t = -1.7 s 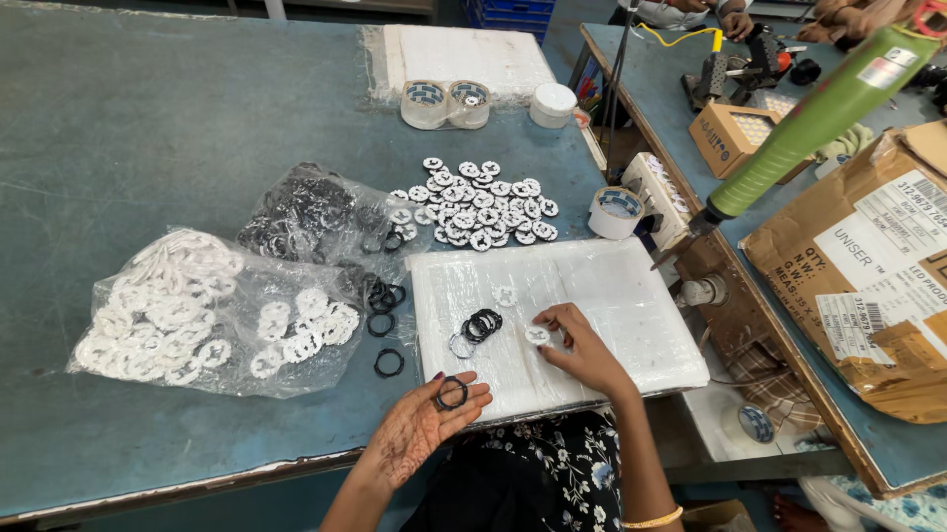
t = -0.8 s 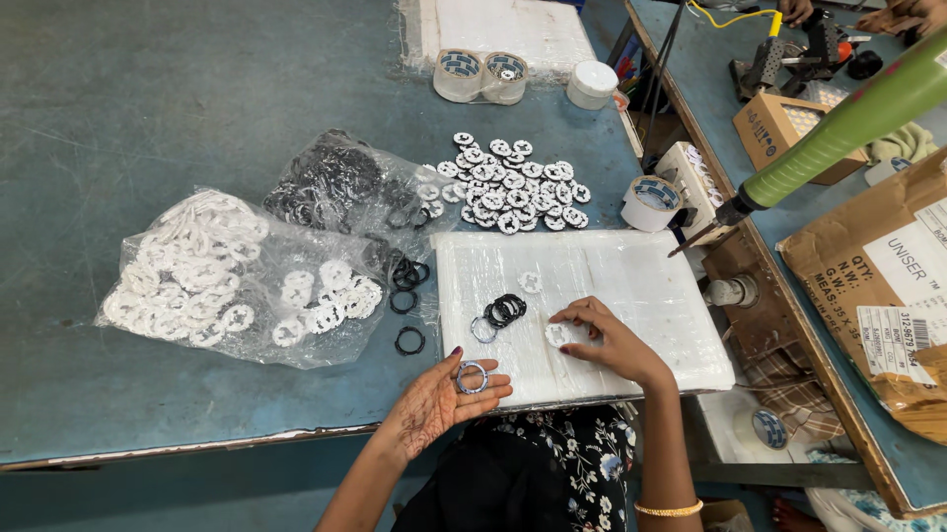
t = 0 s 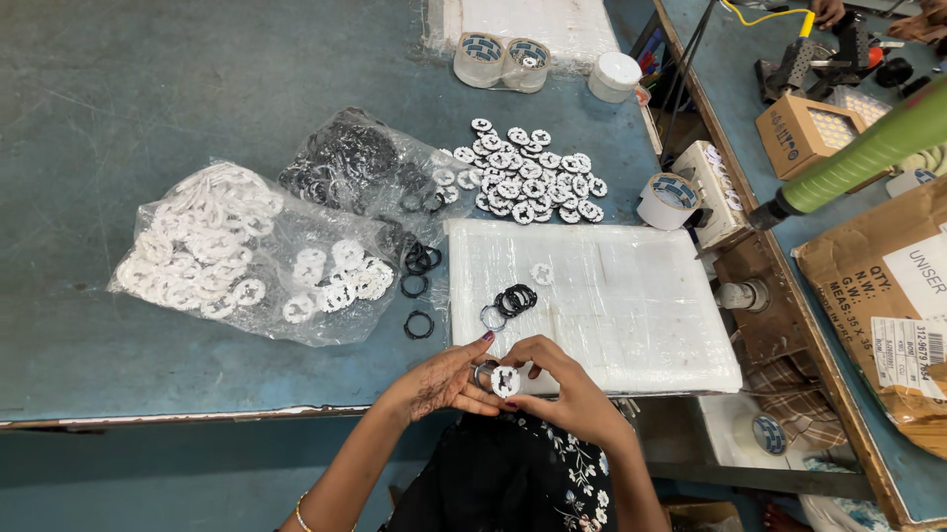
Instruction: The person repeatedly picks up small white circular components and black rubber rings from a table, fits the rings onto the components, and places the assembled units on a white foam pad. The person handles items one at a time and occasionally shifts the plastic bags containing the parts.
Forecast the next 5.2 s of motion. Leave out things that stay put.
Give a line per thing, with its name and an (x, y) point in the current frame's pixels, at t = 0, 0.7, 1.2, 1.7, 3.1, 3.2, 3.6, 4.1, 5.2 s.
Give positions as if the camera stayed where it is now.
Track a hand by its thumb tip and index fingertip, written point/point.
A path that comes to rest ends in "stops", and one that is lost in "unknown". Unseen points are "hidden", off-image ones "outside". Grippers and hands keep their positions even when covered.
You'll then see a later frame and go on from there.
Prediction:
black ring with shiny face: (485, 375) (491, 376) (492, 379) (495, 381) (507, 368) (505, 374) (511, 369) hidden hidden
white slotted plastic disc: (543, 273) (543, 273) (543, 273) (543, 273) (543, 273) (543, 273) (543, 273) (543, 273) (559, 318)
left hand: (485, 335)/(508, 371) (486, 331)/(509, 358) (494, 385)/(514, 374) (499, 389)/(509, 360) (499, 369)/(498, 366) (499, 372)/(503, 363) (507, 363)/(502, 360) (495, 334)/(497, 334) (487, 337)/(473, 313)
right hand: (506, 405)/(504, 363) (504, 397)/(481, 360) (505, 395)/(480, 365) (508, 387)/(507, 373) (515, 371)/(514, 366) (516, 374)/(514, 369) (521, 371)/(524, 368) (581, 247)/(578, 250) (544, 348)/(555, 301)

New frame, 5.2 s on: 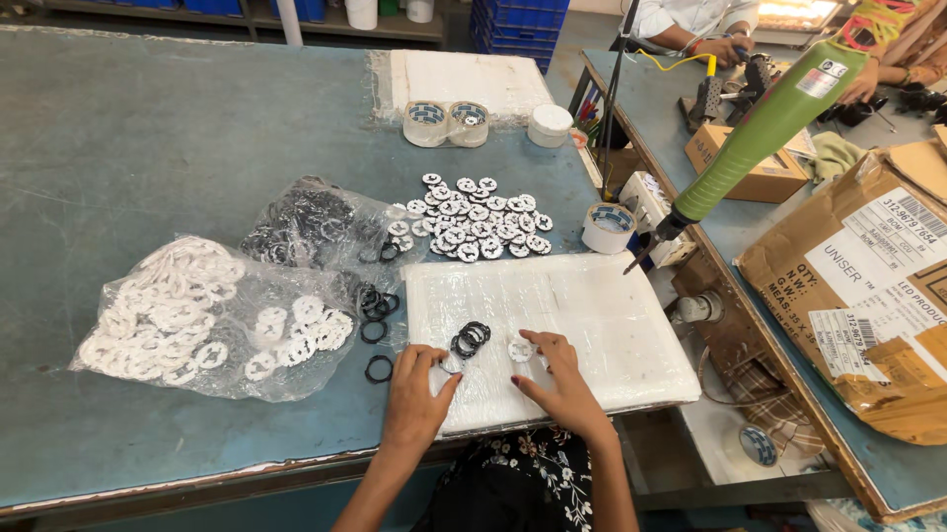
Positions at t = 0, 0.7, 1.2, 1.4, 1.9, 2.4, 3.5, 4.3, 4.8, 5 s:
black ring with shiny face: (450, 362) (456, 382) (465, 384) (464, 384) (464, 382) (464, 383) (467, 383) (468, 390) (472, 380) (473, 378)
white slotted plastic disc: (521, 349) (520, 367) (521, 375) (521, 375) (472, 378) (466, 383) (469, 384) (469, 391) (473, 382) (474, 380)
left hand: (460, 378)/(444, 356) (460, 405)/(449, 359) (470, 415)/(456, 365) (467, 408)/(461, 373) (450, 411)/(458, 367) (446, 413)/(456, 370) (450, 389)/(442, 367) (457, 391)/(460, 387) (468, 386)/(462, 385) (469, 384)/(461, 382)
right hand: (517, 383)/(523, 334) (534, 398)/(519, 354) (533, 399)/(521, 357) (528, 398)/(521, 363) (481, 401)/(479, 365) (473, 406)/(470, 370) (474, 408)/(475, 370) (482, 389)/(477, 384) (484, 384)/(487, 382) (484, 385)/(487, 380)

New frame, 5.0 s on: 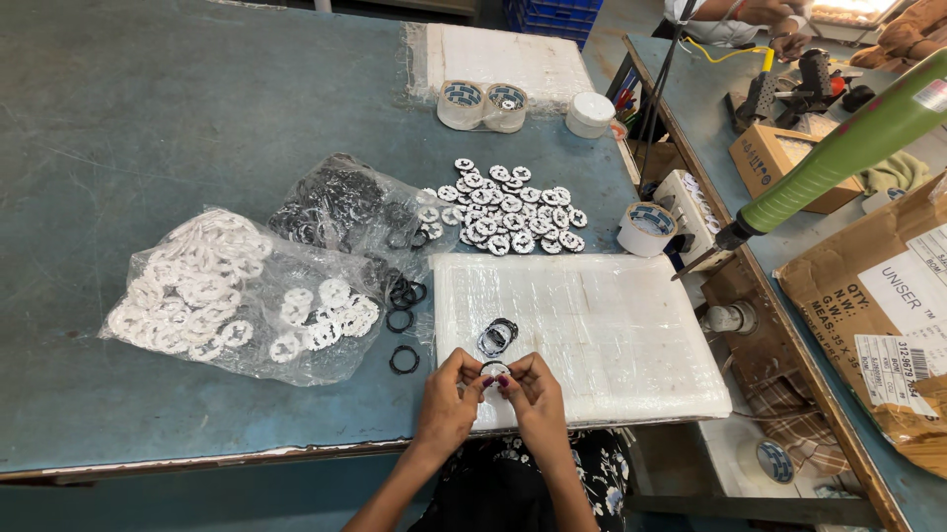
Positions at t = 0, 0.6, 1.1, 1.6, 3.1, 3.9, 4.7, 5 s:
left hand: (486, 376)/(479, 373) (484, 372)/(479, 370) (474, 361)/(477, 363) (442, 353)/(438, 332) (489, 324)/(495, 306) (529, 511)/(553, 475) (494, 506)/(517, 473) (499, 502)/(522, 472)
right hand: (501, 378)/(505, 374) (499, 361)/(502, 362) (528, 215)/(530, 203) (494, 342)/(505, 319) (531, 327)/(529, 323) (538, 330)/(535, 327) (530, 332)/(527, 329) (527, 333)/(525, 331)

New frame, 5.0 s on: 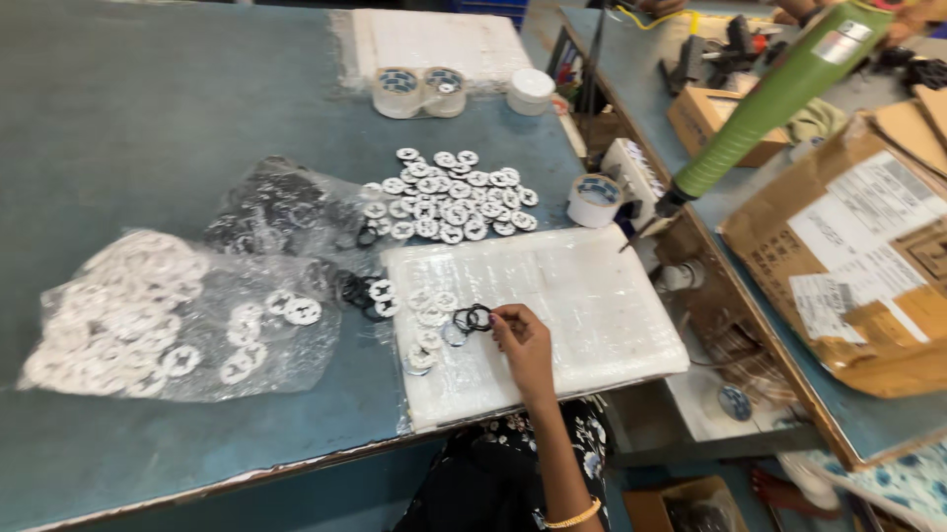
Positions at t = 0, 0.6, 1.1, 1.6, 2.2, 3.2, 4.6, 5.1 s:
black ring with shiny face: (419, 365) (419, 365) (424, 384) (406, 379) (433, 377) (444, 382) (448, 370) (454, 375)
white slotted plastic disc: (429, 341) (429, 341) (429, 341) (448, 332) (488, 362) (490, 366) (462, 374) (456, 376)
left hand: (482, 487)/(502, 454) (431, 473)/(469, 448) (413, 375)/(427, 363) (396, 374)/(408, 362) (420, 375)/(430, 360) (428, 379)/(446, 365) (441, 377)/(453, 362) (437, 382)/(459, 371)
right hand: (493, 317)/(491, 315) (484, 321)/(480, 321) (446, 354)/(440, 347) (463, 343)/(455, 336) (478, 382)/(495, 342) (487, 382)/(496, 356) (463, 390)/(467, 361) (455, 393)/(462, 363)

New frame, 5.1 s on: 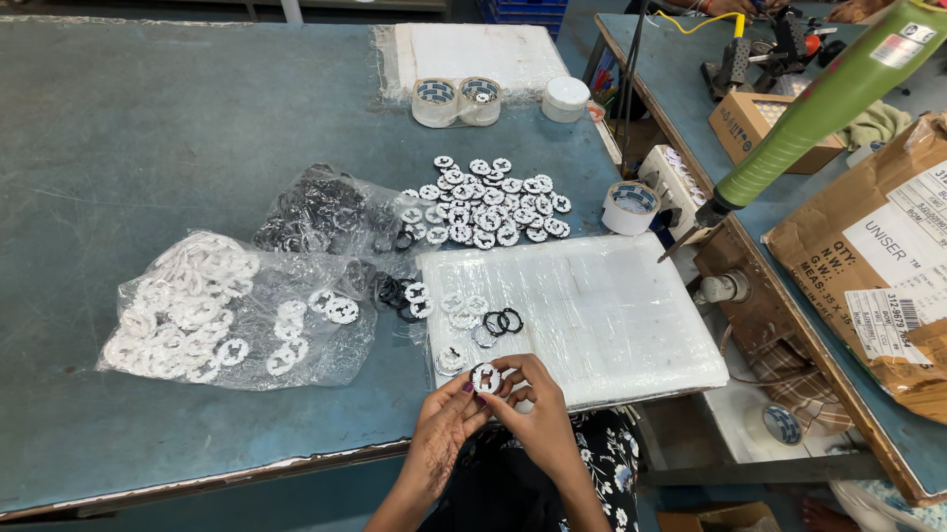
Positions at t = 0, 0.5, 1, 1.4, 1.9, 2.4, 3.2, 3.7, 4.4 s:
black ring with shiny face: (484, 378) (485, 382) (481, 389) (491, 396) (488, 397) hidden hidden hidden hidden
white slotted plastic disc: (485, 380) (485, 383) (481, 389) (491, 399) (488, 398) hidden hidden hidden hidden
black ring with shiny face: (509, 321) (509, 321) (509, 321) (509, 321) (509, 321) (509, 321) (509, 321) (503, 323) (492, 369)
white slotted plastic disc: hidden hidden hidden hidden hidden hidden (439, 284) (416, 358) (444, 372)
left hand: (466, 385)/(488, 376) (472, 390)/(491, 377) (469, 392)/(479, 378) (483, 392)/(478, 383) (480, 391)/(480, 384) (474, 346)/(463, 344) (455, 287)/(435, 266) (419, 349)/(430, 337) (436, 371)/(450, 357)
right hand: (484, 397)/(491, 367) (484, 401)/(494, 370) (496, 393)/(493, 375) (506, 392)/(504, 384) (495, 395)/(493, 390) (490, 346)/(484, 339) (502, 336)/(503, 290) (499, 341)/(506, 307) (486, 386)/(495, 344)

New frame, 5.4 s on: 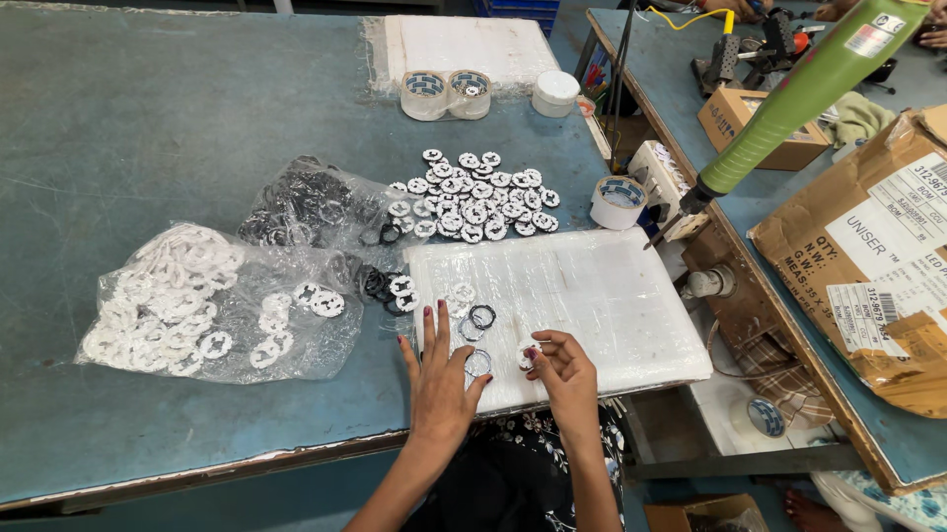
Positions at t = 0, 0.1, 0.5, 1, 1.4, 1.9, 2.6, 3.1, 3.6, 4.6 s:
black ring with shiny face: (476, 362) (476, 363) (486, 368) (485, 377) (486, 390) (486, 391) (489, 405) (498, 396) (493, 394) (503, 395)
white slotted plastic disc: (530, 356) (529, 355) (516, 362) (514, 360) (510, 363) (513, 370) (505, 388) (518, 375) (527, 373) (509, 388)
left hand: (489, 381)/(471, 352) (488, 380)/(472, 351) (489, 389)/(492, 356) (475, 385)/(486, 356) (475, 385)/(490, 371) (470, 380)/(490, 374) (479, 381)/(496, 381) (481, 379)/(499, 378) stops
right hand: (532, 353)/(533, 337) (530, 354)/(531, 341) (525, 361)/(527, 355) (526, 361)/(528, 366) (529, 361)/(528, 361) (524, 370)/(529, 365) (517, 381)/(519, 379) (535, 381)/(536, 373) (537, 374)/(539, 366) (519, 390)/(519, 368)

